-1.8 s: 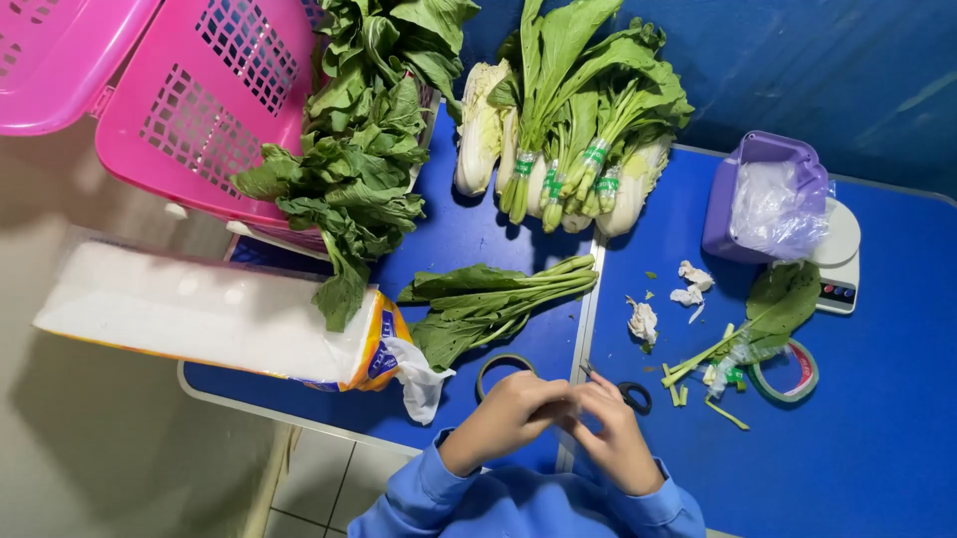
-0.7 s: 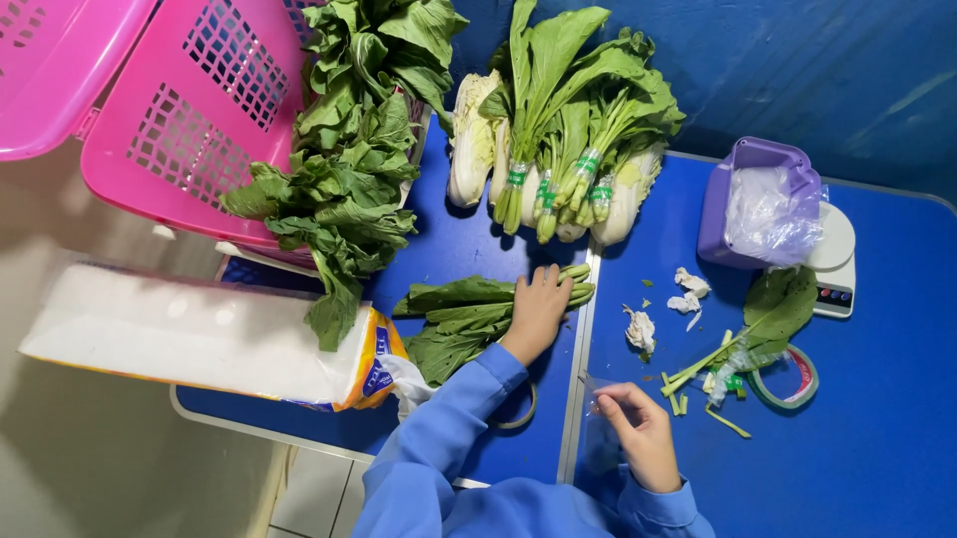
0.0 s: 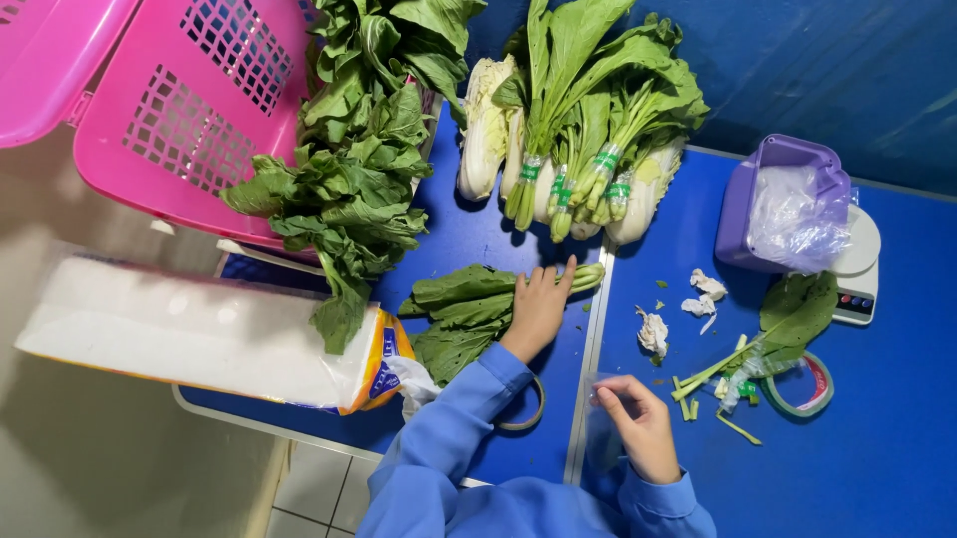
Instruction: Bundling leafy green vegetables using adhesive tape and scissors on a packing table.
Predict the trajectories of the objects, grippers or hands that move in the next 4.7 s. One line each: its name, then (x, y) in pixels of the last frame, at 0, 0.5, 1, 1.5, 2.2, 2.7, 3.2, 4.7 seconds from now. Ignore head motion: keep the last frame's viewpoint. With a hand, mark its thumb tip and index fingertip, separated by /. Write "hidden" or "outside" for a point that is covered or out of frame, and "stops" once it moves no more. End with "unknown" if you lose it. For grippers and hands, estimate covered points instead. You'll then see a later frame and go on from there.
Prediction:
bunch of leafy greens: (493, 305) (494, 305) (492, 305) (511, 325) (514, 327) (507, 336) (515, 340) (506, 342)
clear plastic strip: (603, 408) (598, 409) (616, 401) (586, 309) (551, 285) (542, 289) (553, 290) (574, 347)
left hand: (551, 294)/(573, 258) (553, 291)/(554, 251) (542, 291)/(551, 283) (566, 312)/(559, 283) (557, 328)/(553, 276) (557, 336)/(529, 235) (555, 345)/(537, 259) (560, 345)/(562, 268)
right hand: (601, 388)/(595, 390) (598, 387)/(592, 389) (625, 380)/(619, 378) (590, 297)/(583, 291) (561, 289)/(564, 288) (547, 300)/(558, 296) (561, 299)/(560, 280) (551, 302)/(535, 285)

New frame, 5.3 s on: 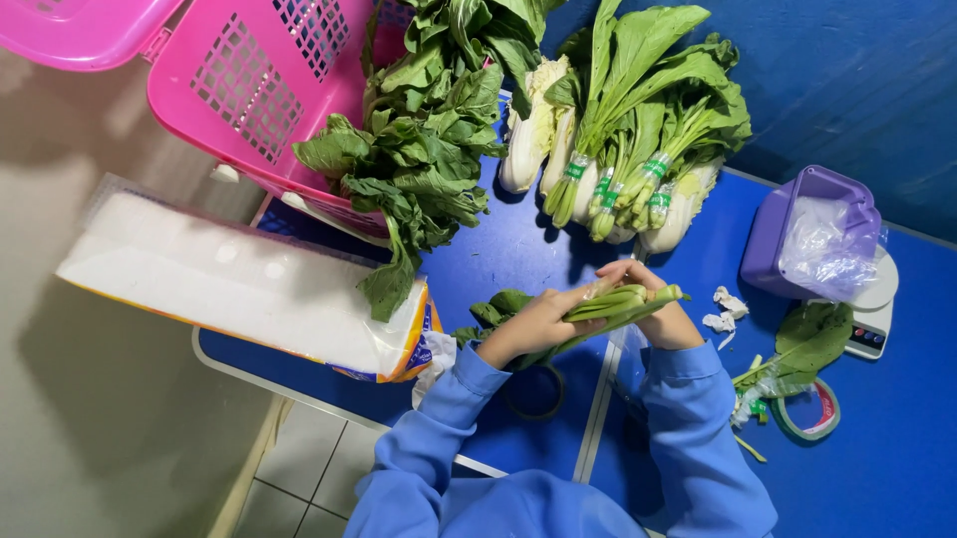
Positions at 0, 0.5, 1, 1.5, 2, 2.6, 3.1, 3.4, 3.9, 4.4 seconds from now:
bunch of leafy greens: (571, 324) (565, 318) (545, 321) (551, 331) (538, 332) stops
clear plastic strip: (624, 335) (633, 369) (628, 350) (637, 351) (614, 338) (623, 328) stops
left hand: (607, 323)/(621, 277) (604, 316)/(617, 262) (605, 323)/(637, 289) (608, 345)/(640, 326) (597, 354)/(609, 337) (593, 354)/(617, 335) (593, 347)/(614, 326) (588, 345)/(603, 323) (606, 350)/(603, 337) (606, 350)/(613, 339)
right hand: (618, 304)/(605, 274) (611, 353)/(610, 350) (636, 345)/(625, 353) (659, 361)/(627, 341) (622, 346)/(621, 334) (613, 339)/(622, 332) (623, 322)/(632, 325) (615, 320)/(627, 327) (625, 309)/(626, 318) (634, 317)/(630, 327)

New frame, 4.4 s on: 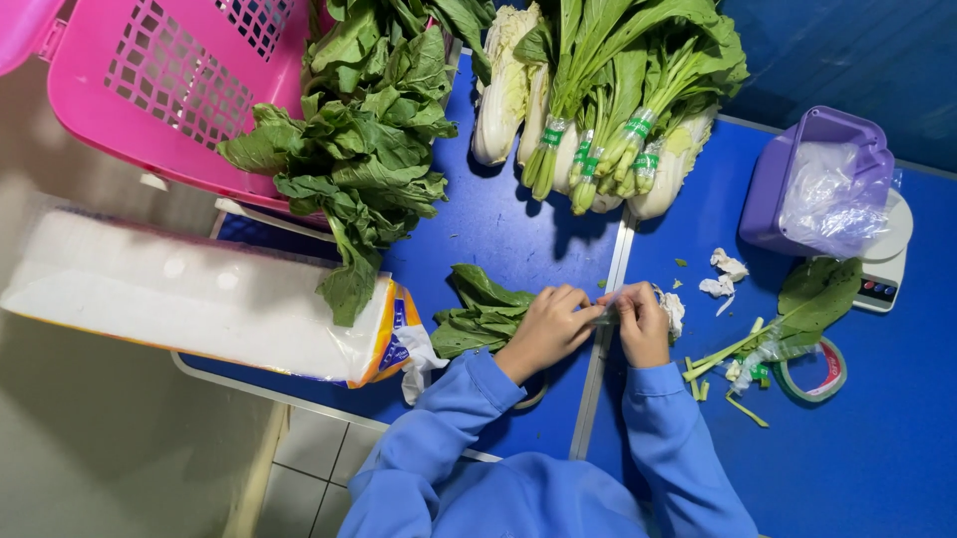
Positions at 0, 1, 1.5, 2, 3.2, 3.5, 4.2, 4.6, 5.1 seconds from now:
clear plastic strip: (609, 300) (603, 298) (594, 291) (591, 278) (589, 295) (594, 293) (594, 300) (594, 310) (596, 308)
left hand: (591, 326)/(598, 315) (592, 320)/(585, 324) (590, 320)/(586, 300) (586, 305)/(587, 305) (586, 330)/(585, 305) (589, 330)/(585, 312) (586, 321)/(587, 316) (586, 334)/(579, 312) (590, 332)/(580, 317)
right hand: (618, 291)/(615, 301) (614, 290)/(612, 300) (602, 271)/(609, 277) (601, 265)/(608, 273) (610, 320)/(602, 303) (600, 323)/(600, 309) (603, 283)/(628, 257) (612, 314)/(611, 305) (607, 289)/(606, 277)

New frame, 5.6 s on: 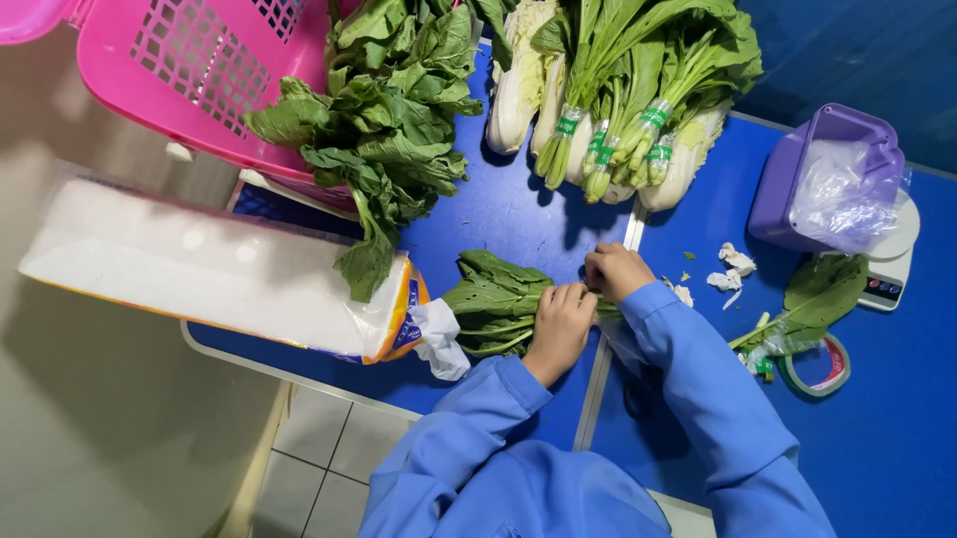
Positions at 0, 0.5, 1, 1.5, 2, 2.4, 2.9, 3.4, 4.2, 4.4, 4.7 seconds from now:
clear plastic strip: (612, 321) (613, 319) (610, 319) (615, 319) (615, 320) (614, 314) (610, 289) (604, 275) (608, 282) stops
left hand: (593, 310)/(588, 307) (591, 308)/(586, 307) (589, 310)/(589, 306) (589, 310)/(592, 308) (589, 307)/(593, 309) (594, 307)/(596, 305) (598, 310)/(596, 284) (598, 304)/(598, 295) stops
right hand: (590, 282)/(596, 279) (589, 285)/(594, 279) (597, 289)/(602, 294) (662, 252)/(684, 234) (636, 341)/(621, 278) (609, 314)/(617, 312) (607, 283)/(611, 285) (608, 277)/(613, 277) (622, 335)/(631, 279) (626, 325)/(633, 281) (627, 324)/(633, 285)

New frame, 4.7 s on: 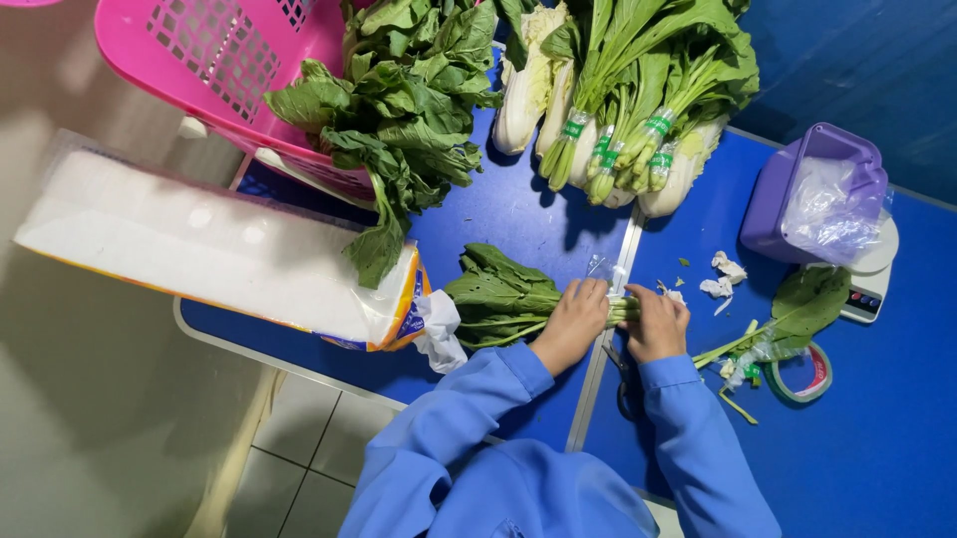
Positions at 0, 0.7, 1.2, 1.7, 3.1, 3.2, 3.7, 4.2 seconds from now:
bunch of leafy greens: (535, 302) (551, 294) (565, 303) (568, 323) (561, 324) (557, 326) (537, 325) (536, 332)
clear plastic strip: (612, 284) (627, 268) (644, 274) (617, 293) (603, 298) (603, 300) (592, 301) (593, 298)
left hand: (601, 312)/(600, 301) (619, 308)/(624, 281) (599, 321)/(601, 283) (591, 329)/(593, 290) (579, 305)/(584, 255) (591, 322)/(592, 264) (559, 274)/(571, 259) (552, 276)/(575, 267)
right hand: (621, 325)/(629, 287) (647, 303)/(660, 272) (668, 326)/(709, 241) (642, 288)/(606, 266) (629, 288)/(628, 282) (628, 289)/(627, 286) (616, 298)/(619, 298) (629, 283)/(633, 290)

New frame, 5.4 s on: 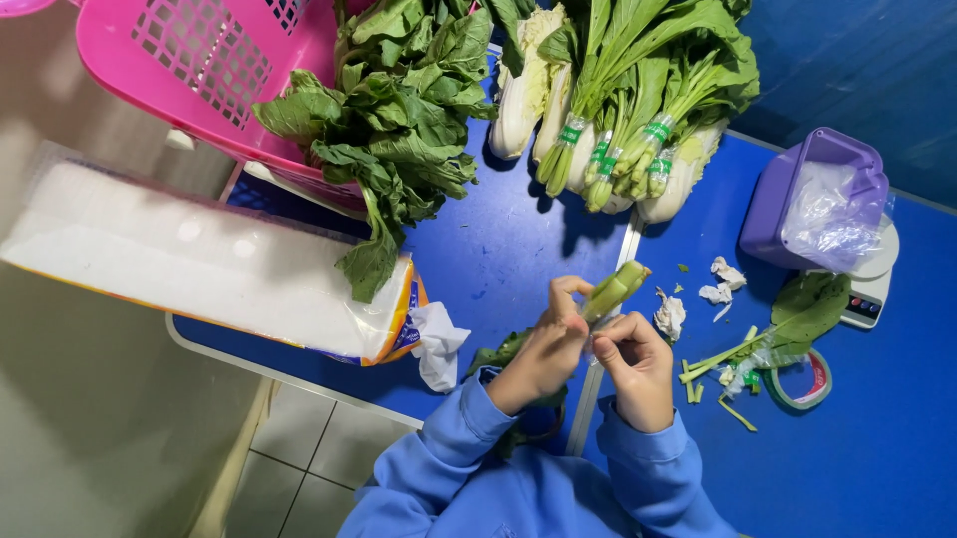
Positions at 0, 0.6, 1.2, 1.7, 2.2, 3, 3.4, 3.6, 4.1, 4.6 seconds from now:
clear plastic strip: (600, 329) (600, 349) (605, 345) (607, 345) (606, 346) (600, 340) (580, 330) stops
left hand: (566, 316)/(590, 290) (598, 329)/(598, 292) (607, 336)/(584, 315) (570, 315)/(600, 290) (606, 337)/(615, 323) (606, 337)/(618, 309) (606, 333)/(620, 309) (605, 332)/(618, 308) (602, 324)/(615, 302) (602, 323)/(615, 309)
right hand: (598, 336)/(600, 346) (607, 339)/(610, 345) (613, 334)/(621, 340) (618, 327)/(628, 341) (621, 326)/(630, 342) (613, 329)/(613, 329) (617, 335)/(621, 318) (600, 342)/(613, 317) (589, 339)/(602, 321) (604, 318)/(611, 329)

